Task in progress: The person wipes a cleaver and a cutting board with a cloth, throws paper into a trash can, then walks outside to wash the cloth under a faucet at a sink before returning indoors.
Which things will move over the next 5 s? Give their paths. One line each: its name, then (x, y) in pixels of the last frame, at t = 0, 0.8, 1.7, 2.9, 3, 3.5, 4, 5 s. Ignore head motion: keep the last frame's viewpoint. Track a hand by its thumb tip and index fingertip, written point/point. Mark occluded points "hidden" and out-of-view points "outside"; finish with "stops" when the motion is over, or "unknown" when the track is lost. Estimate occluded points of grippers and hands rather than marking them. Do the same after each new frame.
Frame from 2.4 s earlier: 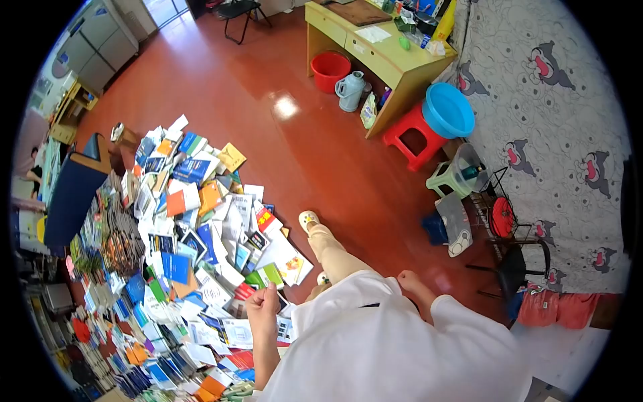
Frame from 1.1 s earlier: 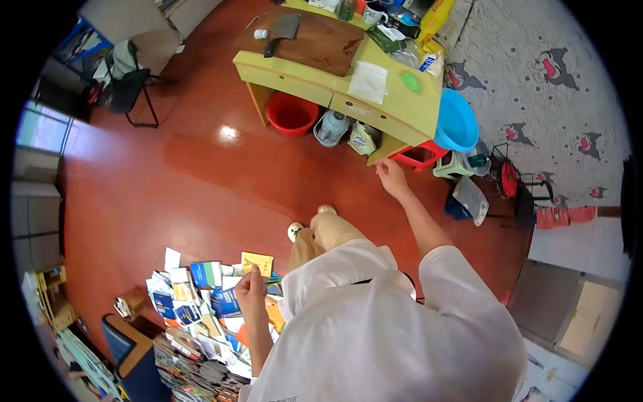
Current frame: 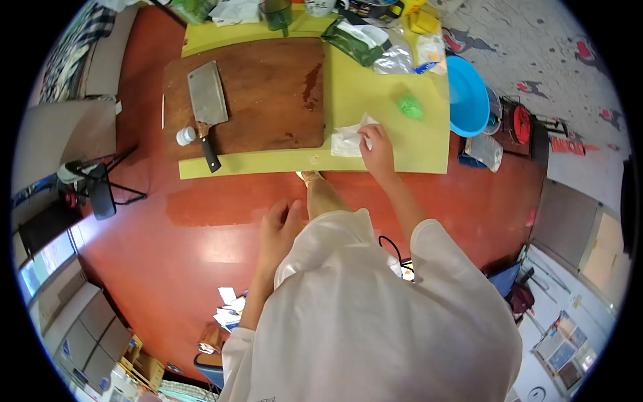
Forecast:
white paper tissue: (350, 139) (425, 154) (376, 142) (435, 96) (443, 98) (365, 154) (323, 154) (229, 191)
left hand: (298, 202)/(297, 214) (282, 233)/(280, 243) (277, 243)/(276, 252) (295, 222)/(292, 232) (304, 217)/(301, 225) (364, 156)/(368, 149) (328, 152)/(330, 146) (222, 189)/(225, 185)
right hand: (363, 139)/(362, 133) (431, 160)/(433, 158) (387, 155)/(382, 145) (437, 99)/(442, 98) (441, 100)/(445, 100) (381, 153)/(380, 144) (340, 156)/(338, 149) (399, 109)/(404, 93)

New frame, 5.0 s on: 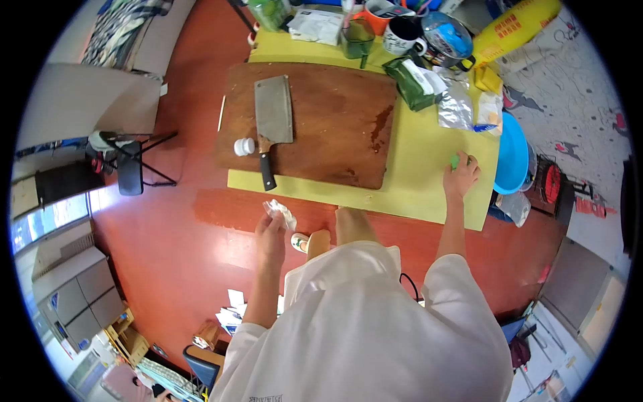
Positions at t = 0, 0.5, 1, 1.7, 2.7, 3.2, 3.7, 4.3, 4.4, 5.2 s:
white paper tissue: (280, 213) (248, 184) (252, 234) (280, 288) (295, 275) (273, 273) (255, 261) hidden hidden hidden
green cloth: (457, 161) (419, 149) (415, 152) (415, 152) (415, 152) (415, 152) (415, 152) (415, 152) (415, 151) (369, 158)
small white bottle: (244, 147) (244, 147) (241, 148) (361, 196) (370, 163) hidden hidden hidden hidden hidden
black-handled cleaver: (272, 118) (272, 118) (272, 118) (272, 118) (272, 118) (272, 118) (276, 122) (274, 143) (278, 143) (300, 142)
left hand: (278, 213)/(282, 209) (249, 185)/(251, 182) (251, 235)/(252, 228) (281, 291)/(282, 287) (295, 277)/(296, 272) (272, 272)/(277, 271) (249, 245)/(255, 240) (295, 180)/(295, 185) (298, 180)/(297, 186) (313, 184)/(310, 190)
right hand: (455, 167)/(463, 153) (412, 152)/(426, 143) (247, 153)/(244, 142) (355, 200)/(363, 204) (368, 168)/(371, 161) (281, 230)/(279, 222) (264, 177)/(280, 172) (427, 156)/(432, 156) (427, 156)/(432, 155) (360, 158)/(370, 152)

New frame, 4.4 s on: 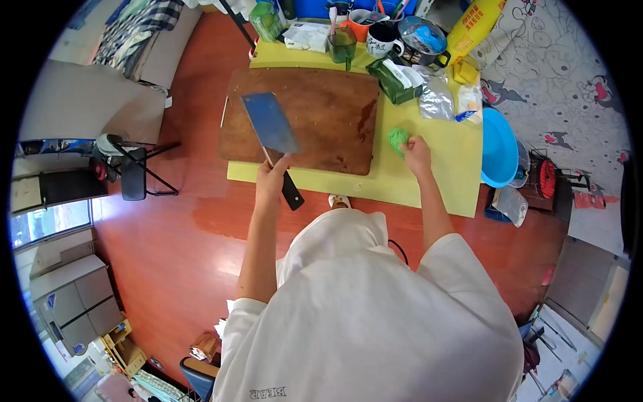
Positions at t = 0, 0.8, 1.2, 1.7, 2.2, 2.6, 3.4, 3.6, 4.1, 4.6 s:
green cloth: (399, 140) (350, 133) (321, 121) (323, 121) (315, 130) (323, 135) stops
black-handled cleaver: (272, 129) (292, 128) (301, 135) (301, 149) (291, 130) (289, 129) (285, 117) (281, 117) (285, 126) (284, 123)
left hand: (288, 154)/(288, 161) (301, 158)/(299, 164) (311, 171)/(309, 176) (313, 174)/(311, 178) (305, 165)/(303, 171) (301, 162)/(300, 167) (300, 155)/(299, 160) (297, 152)/(295, 158) (302, 159)/(302, 164) (302, 152)/(303, 158)
right hand: (409, 141)/(414, 141) (340, 128)/(349, 124) (313, 103)/(321, 101) (293, 108)/(298, 105) (307, 133)/(313, 127) (328, 123)/(334, 121) (318, 131)/(323, 127) (321, 133)/(325, 128) (316, 136)/(318, 135) (315, 145)/(317, 139)

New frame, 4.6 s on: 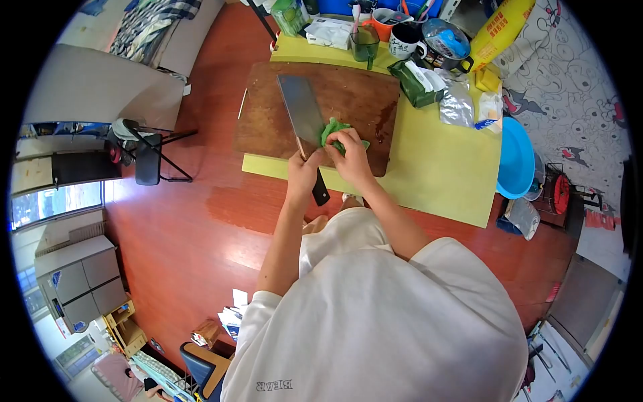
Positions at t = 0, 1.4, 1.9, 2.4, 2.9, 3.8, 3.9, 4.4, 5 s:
green cloth: (337, 134) (348, 160) (317, 132) (338, 132) (321, 122) (247, 122) (239, 123) (312, 119) (320, 103)
black-handled cleaver: (302, 120) (322, 143) (295, 139) (305, 151) (295, 158) (160, 151) (153, 143) (155, 125) (159, 126)
left hand: (319, 150)/(319, 156) (320, 195)/(308, 191) (308, 185)/(297, 180) (306, 198)/(300, 196) (301, 199)/(296, 198) (204, 194)/(202, 198) (197, 188)/(193, 192) (192, 173)/(187, 178) (199, 176)/(196, 182)
right hand: (332, 144)/(335, 138) (343, 123)/(342, 117) (310, 152)/(310, 138) (335, 110)/(338, 106) (313, 126)/(313, 117) (253, 132)/(248, 116) (233, 136)/(228, 123) (311, 128)/(311, 106) (323, 113)/(322, 98)

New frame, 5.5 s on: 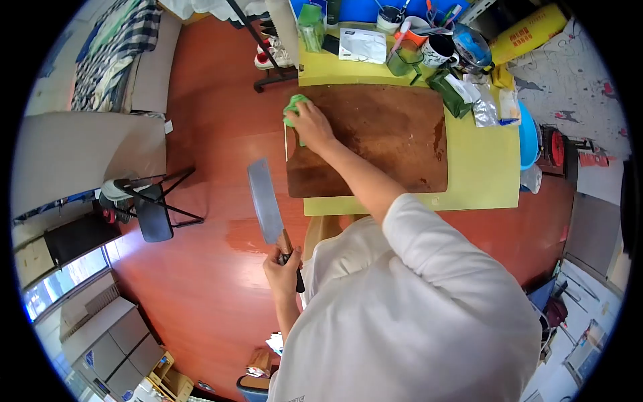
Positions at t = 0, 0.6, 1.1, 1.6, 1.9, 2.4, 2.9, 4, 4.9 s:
green cloth: (295, 109) (314, 95) (410, 128) (436, 129) (441, 156) (441, 120) (445, 132) (449, 170) (403, 147)
black-handled cleaver: (266, 205) (287, 174) (318, 135) (323, 128) (325, 129) (333, 159) stops
wooden cutting board: (367, 140) (367, 140) (367, 140) (367, 140) (367, 140) (370, 139) (373, 155) (373, 164) (370, 165)
left hand: (298, 248)/(294, 254) (311, 216)/(306, 222) (334, 171)/(322, 175) (341, 167)/(323, 163) (337, 165)/(324, 164) (291, 160)/(288, 166) (292, 172)/(291, 179) (296, 183)/(295, 189) (296, 183)/(295, 190)
right hand: (298, 124)/(292, 114) (312, 107)/(308, 97) (410, 138)/(414, 121) (441, 142)/(440, 128) (442, 163)/(446, 151) (437, 131)/(448, 117) (441, 143)/(449, 130) (453, 170)/(456, 163) (407, 160)/(404, 143)

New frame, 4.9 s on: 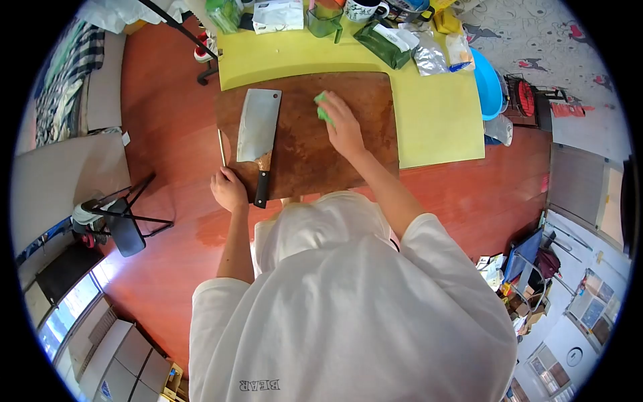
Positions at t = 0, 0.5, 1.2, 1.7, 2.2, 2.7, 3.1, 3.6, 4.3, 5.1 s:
white paper tissue: hidden hidden hidden hidden hidden hidden hidden hidden (226, 323) (249, 384)
green cloth: (323, 107) (440, 149) (476, 127) (448, 94) (299, 52) (215, 66) (238, 48) (177, 114) (188, 274) (192, 367)
wooden cutting board: (307, 135) (317, 131) (322, 128) (311, 130) (291, 128) (238, 133) (206, 147) (191, 180) (206, 264) hidden
left hand: (224, 167)/(226, 174) (225, 167)/(227, 174) (227, 165)/(223, 169) (226, 172)/(229, 179) (222, 174)/(227, 181) (216, 175)/(220, 180) (214, 177)/(217, 182) (211, 182)/(215, 184) (216, 323)/(214, 321) (252, 387)/(250, 387)
right hand: (332, 119)/(323, 102) (437, 155)/(444, 140) (472, 131)/(483, 122) (448, 101)/(458, 91) (302, 57)/(296, 43) (222, 69)/(210, 56) (241, 51)/(233, 40) (173, 115)/(169, 106) (182, 273)/(177, 268) (188, 367)/(187, 366)

